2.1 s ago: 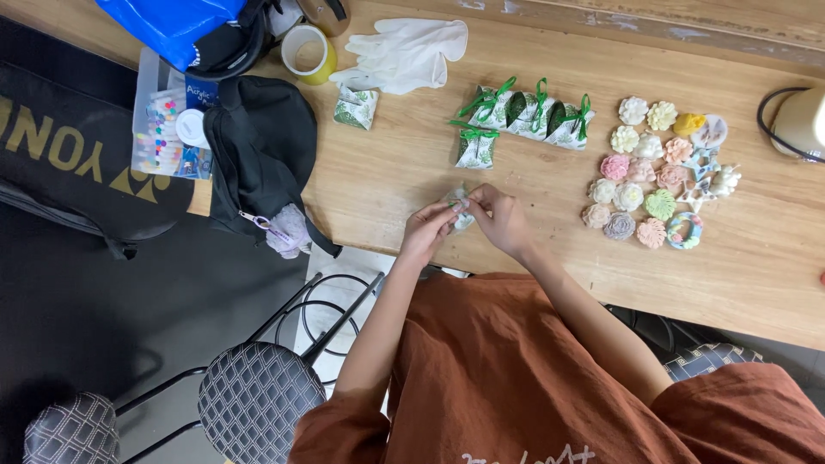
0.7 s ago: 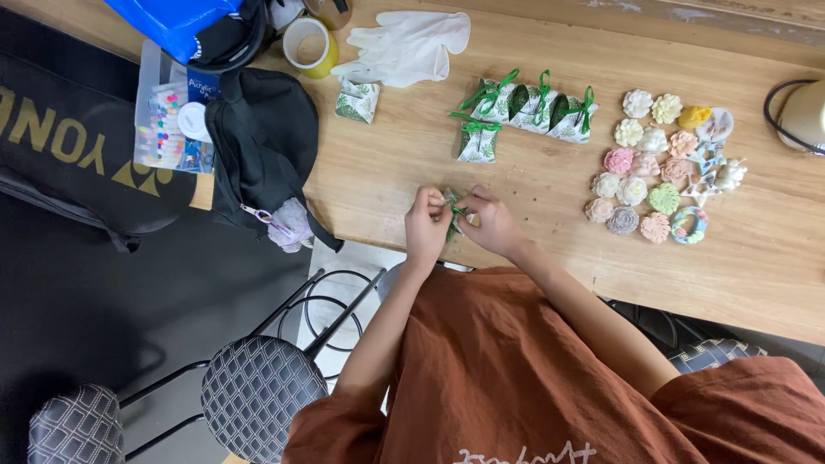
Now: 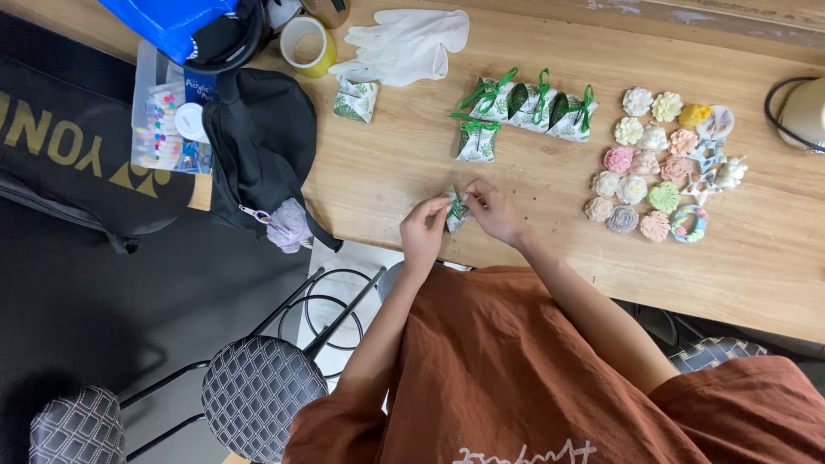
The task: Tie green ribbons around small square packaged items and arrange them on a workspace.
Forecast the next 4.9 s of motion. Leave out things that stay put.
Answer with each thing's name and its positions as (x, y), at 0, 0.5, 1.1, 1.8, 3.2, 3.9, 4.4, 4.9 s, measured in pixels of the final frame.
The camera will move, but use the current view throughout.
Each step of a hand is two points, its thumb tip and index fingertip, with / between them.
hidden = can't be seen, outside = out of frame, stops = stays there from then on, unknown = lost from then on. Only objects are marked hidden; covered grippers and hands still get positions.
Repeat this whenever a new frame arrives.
small green-and-white gift box: (455, 211) (451, 211) (450, 207) (527, 163) (513, 144) stops
left hand: (446, 208)/(443, 198) (437, 218)/(429, 207) (387, 227)/(379, 219) (403, 226)/(398, 218) (465, 168)/(453, 133) (451, 176)/(449, 160) (457, 180)/(455, 165) (484, 183)/(490, 165)
right hand: (463, 199)/(463, 199) (474, 202)/(474, 199) (454, 222)/(468, 215) (539, 163)/(543, 163) (517, 168)/(523, 174) outside unknown

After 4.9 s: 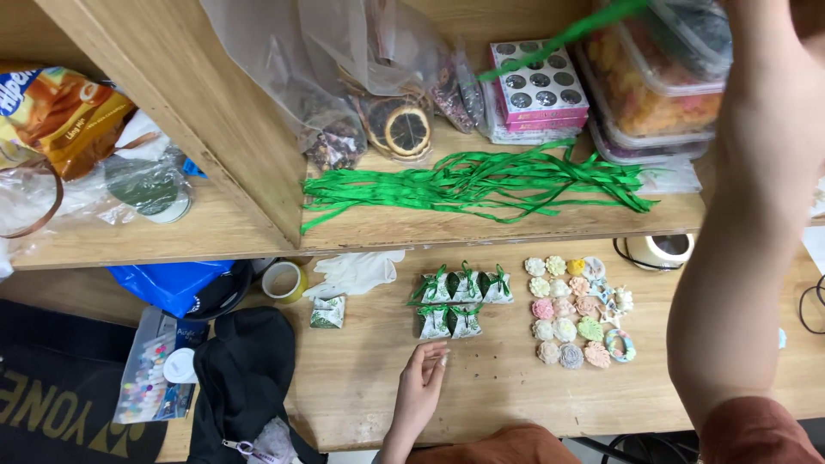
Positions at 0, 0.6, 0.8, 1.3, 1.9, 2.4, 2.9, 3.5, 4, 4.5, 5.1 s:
small green-and-white gift box: (327, 312) (327, 312) (327, 312) (327, 312) (327, 312) (326, 325) (396, 378) (397, 385) (404, 384) stops
green ribbon strand: (580, 28) (444, 388) (421, 407) (372, 388) (370, 375) (431, 395) (431, 401) (433, 411) (432, 407) (430, 408) (424, 380)
left hand: (442, 362)/(442, 347) (409, 360)/(440, 349) (369, 358)/(404, 346) (384, 366)/(380, 331) (368, 356)/(360, 327) (313, 326)/(314, 319) (386, 376)/(376, 369) (390, 402)/(381, 399) (394, 414)/(384, 402) (403, 402)/(394, 382) (363, 402)/(373, 394)
right hand: outside (453, 377)/(441, 392) (443, 414)/(441, 430) (417, 356)/(402, 341) (399, 374)/(403, 389) (442, 375)/(439, 395) (424, 372)/(430, 385) (439, 375)/(436, 380) (433, 376)/(435, 375) (419, 381)/(419, 380) (475, 372)/(473, 371)

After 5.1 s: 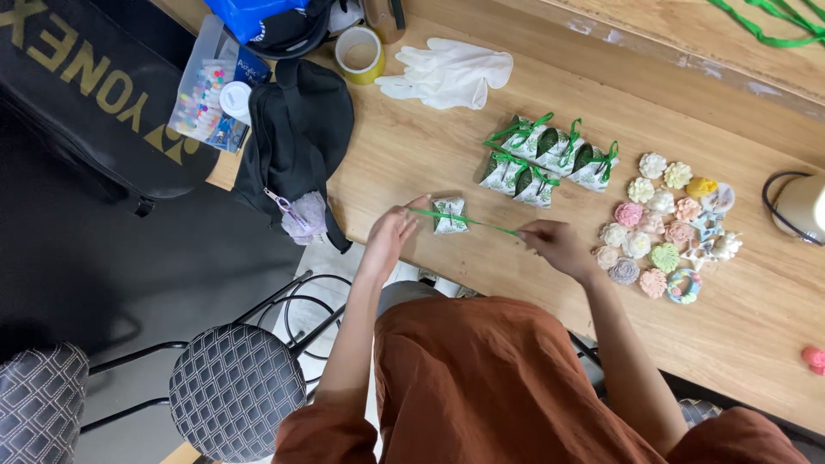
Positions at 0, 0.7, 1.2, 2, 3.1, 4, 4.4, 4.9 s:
small green-and-white gift box: (450, 215) (449, 209) (450, 212) (458, 217) (459, 239) (437, 226) stops
green ribbon strand: (469, 220) (479, 206) (474, 196) (460, 198) (464, 223) (452, 210) (453, 205) (441, 209)
left hand: (401, 212)/(414, 209) (457, 214)/(450, 196) (472, 208)/(474, 197) (455, 203)/(459, 196) (457, 222)/(464, 206) (422, 230)/(422, 220) (430, 222)/(431, 214) (431, 215)/(435, 209)
right hand: (524, 238)/(520, 236) (523, 207)/(530, 191) (489, 201)/(491, 191) (480, 191)/(485, 194) (468, 223)/(462, 220) (492, 225)/(495, 223) (474, 220)/(490, 183) (457, 215)/(454, 207)

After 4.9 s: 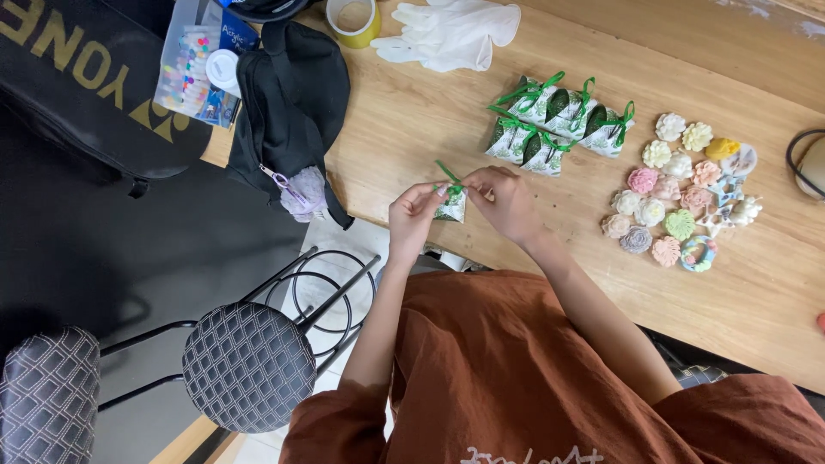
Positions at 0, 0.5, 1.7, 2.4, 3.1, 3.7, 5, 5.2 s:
small green-and-white gift box: (450, 204) (450, 204) (446, 203) (466, 203) (473, 203) (466, 191) (470, 201) (469, 204)
green ribbon strand: (452, 186) (446, 198) (431, 204) (432, 211) (477, 203) (469, 190) (462, 211) (470, 190)
left hand: (442, 192)/(445, 185) (394, 202)/(399, 199) (392, 203)/(397, 202) (370, 218)/(375, 223) (463, 213)/(461, 203) (458, 192)/(461, 185) (470, 204)/(473, 193) (467, 200)/(469, 195)
right hand: (469, 192)/(465, 182) (494, 194)/(495, 190) (457, 211)/(467, 207) (499, 202)/(504, 203) (501, 204)/(502, 199) (486, 190)/(484, 187) (477, 190)/(474, 186) (473, 195)/(469, 192)

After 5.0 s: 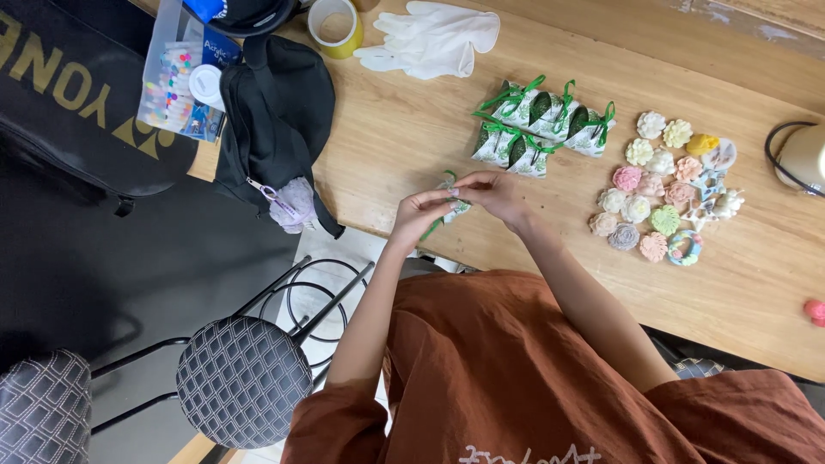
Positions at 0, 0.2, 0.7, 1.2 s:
green ribbon strand: (445, 213) (452, 191) (454, 192) (446, 206)

